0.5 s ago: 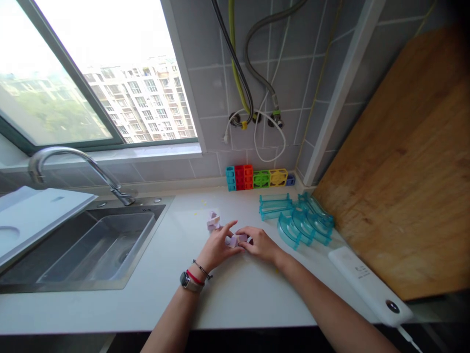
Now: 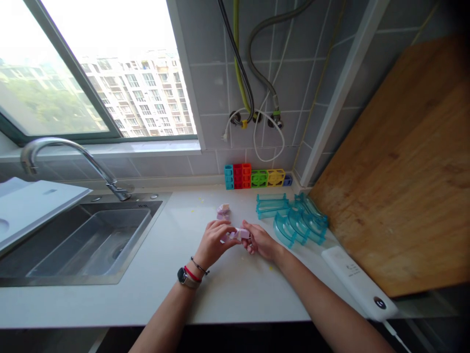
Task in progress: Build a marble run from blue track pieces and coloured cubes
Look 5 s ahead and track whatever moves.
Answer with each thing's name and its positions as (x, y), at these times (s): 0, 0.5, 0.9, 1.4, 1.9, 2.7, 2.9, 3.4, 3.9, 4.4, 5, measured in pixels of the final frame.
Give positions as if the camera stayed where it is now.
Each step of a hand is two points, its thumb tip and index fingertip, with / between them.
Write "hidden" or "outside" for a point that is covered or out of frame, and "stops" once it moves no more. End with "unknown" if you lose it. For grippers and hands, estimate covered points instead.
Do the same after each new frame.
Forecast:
lilac snake twist puzzle: (226, 227) (227, 222) (232, 223) (233, 224) (234, 220) (226, 225) (227, 225) (226, 224) (221, 221) (216, 222) (220, 225)
left hand: (240, 241)/(236, 234) (235, 235)/(229, 229) (238, 239)/(232, 234) (243, 242)/(238, 232) (238, 236)/(241, 225) (237, 240)/(240, 246) (238, 241)/(242, 246) (236, 237)/(241, 240) (239, 233)/(237, 229) (234, 229)/(236, 224) (239, 239)/(240, 227)
right hand: (242, 223)/(239, 237) (243, 231)/(238, 218) (238, 232)/(236, 228) (244, 222)/(242, 229) (245, 229)/(243, 230) (244, 242)/(243, 239) (245, 238)/(244, 236) (242, 235)/(245, 236) (239, 229)/(244, 230) (236, 233)/(236, 227) (242, 225)/(245, 229)

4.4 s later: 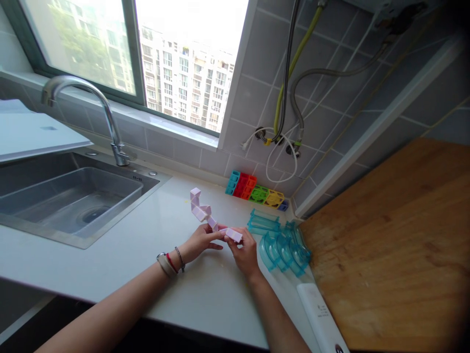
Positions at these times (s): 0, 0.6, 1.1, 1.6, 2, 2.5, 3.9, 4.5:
lilac snake twist puzzle: (211, 221) (213, 224) (213, 222) (215, 220) (214, 220) (216, 217) (217, 217) (219, 226)
left hand: (227, 233)/(228, 230) (228, 245)/(231, 233) (229, 242)/(228, 237) (229, 240)/(227, 237) (227, 234)/(225, 235) (222, 226)/(221, 231) (220, 229)/(223, 226) (224, 229)/(221, 233)
right hand: (228, 238)/(229, 232) (236, 232)/(236, 238) (234, 232)/(229, 236) (235, 234)/(228, 238) (227, 237)/(224, 238) (225, 242)/(221, 234) (223, 242)/(221, 240) (228, 236)/(221, 245)

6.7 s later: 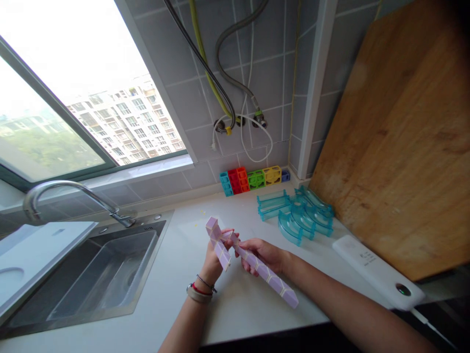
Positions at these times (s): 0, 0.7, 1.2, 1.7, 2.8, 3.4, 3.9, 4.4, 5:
left hand: (232, 241)/(232, 232) (231, 237)/(230, 231) (228, 232)/(232, 232) (227, 236)/(239, 236) (232, 240)/(238, 237) (236, 236)/(245, 238) (222, 230)/(238, 236) (227, 235)/(237, 235) (230, 236)/(235, 234)
right hand: (240, 245)/(237, 257) (236, 242)/(234, 255) (230, 246)/(235, 252) (235, 245)/(234, 255) (241, 239)/(240, 255) (237, 250)/(248, 261) (239, 239)/(236, 244) (241, 238)/(238, 249) (242, 243)/(242, 252)

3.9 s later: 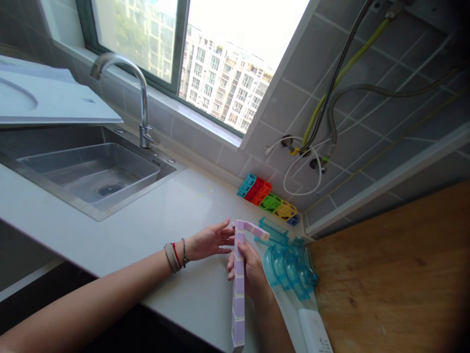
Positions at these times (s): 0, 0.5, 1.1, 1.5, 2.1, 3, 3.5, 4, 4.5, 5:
lilac snake twist puzzle: (239, 250) (239, 249) (239, 252) (239, 253) (241, 257) (249, 259) (246, 257) (241, 259) (223, 255) (207, 255)
left hand: (229, 220)/(236, 235) (233, 228)/(238, 234) (235, 231)/(236, 232) (236, 231)/(238, 231) (239, 243)/(242, 235) (235, 238)/(244, 234) (230, 223)/(232, 214) (232, 223)/(237, 234) (231, 221)/(233, 232) (235, 225)/(235, 236)
right hand: (240, 240)/(230, 241) (241, 240)/(229, 246) (240, 245)/(231, 251) (241, 243)/(230, 252) (244, 239)/(232, 248) (248, 241)/(239, 256) (245, 241)/(237, 253) (239, 243)/(223, 246) (233, 244)/(229, 241) (246, 237)/(233, 235)

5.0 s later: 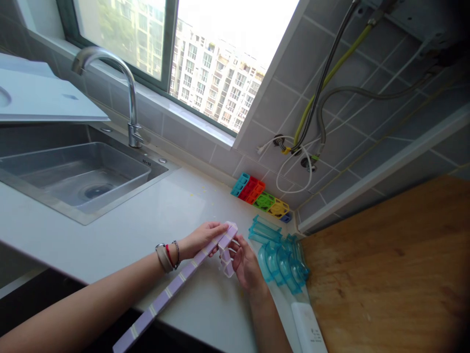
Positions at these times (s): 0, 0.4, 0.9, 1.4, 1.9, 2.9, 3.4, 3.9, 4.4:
lilac snake twist puzzle: (202, 255) (199, 261) (200, 264) (199, 267) (199, 272) (211, 270) stops
left hand: (230, 225)/(229, 235) (234, 238)/(224, 245) (234, 240)/(229, 247) (233, 238)/(232, 244) (233, 245)/(233, 251) (235, 247)/(232, 259) (235, 245)/(234, 254) (232, 247)/(233, 257) (232, 243)/(233, 252)
right hand: (240, 235)/(227, 234) (241, 237)/(231, 236) (231, 248)/(236, 231) (242, 242)/(243, 235) (254, 231)/(247, 229) (249, 237)/(246, 228) (252, 235)/(241, 234) (254, 237)/(240, 235) (255, 232)/(248, 230)

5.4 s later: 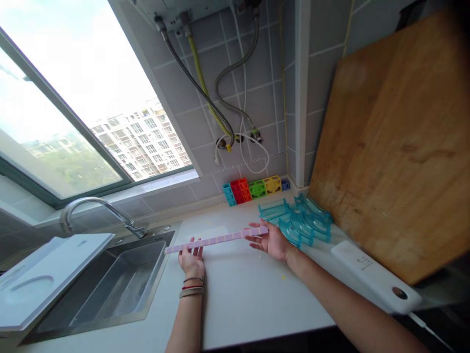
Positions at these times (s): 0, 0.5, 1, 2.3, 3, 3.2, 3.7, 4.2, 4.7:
lilac snake twist puzzle: (217, 239) (222, 239) (203, 239) (226, 245) (228, 246) (228, 246) (228, 246) (228, 250) (238, 239)
left hand: (188, 242)/(187, 244) (219, 249)/(209, 238) (197, 243)/(202, 239) (232, 230)/(224, 231) (246, 280)/(252, 283) (247, 257)/(254, 259) (229, 238)/(233, 235) (230, 240)/(235, 237) (240, 250)/(249, 246)
right hand: (257, 223)/(251, 226) (258, 221)/(259, 223) (249, 234)/(251, 228) (244, 239)/(243, 241) (243, 248)/(242, 249) (243, 249)/(243, 251) (241, 255)/(242, 256) (231, 303)/(242, 298) (266, 261)/(269, 270)

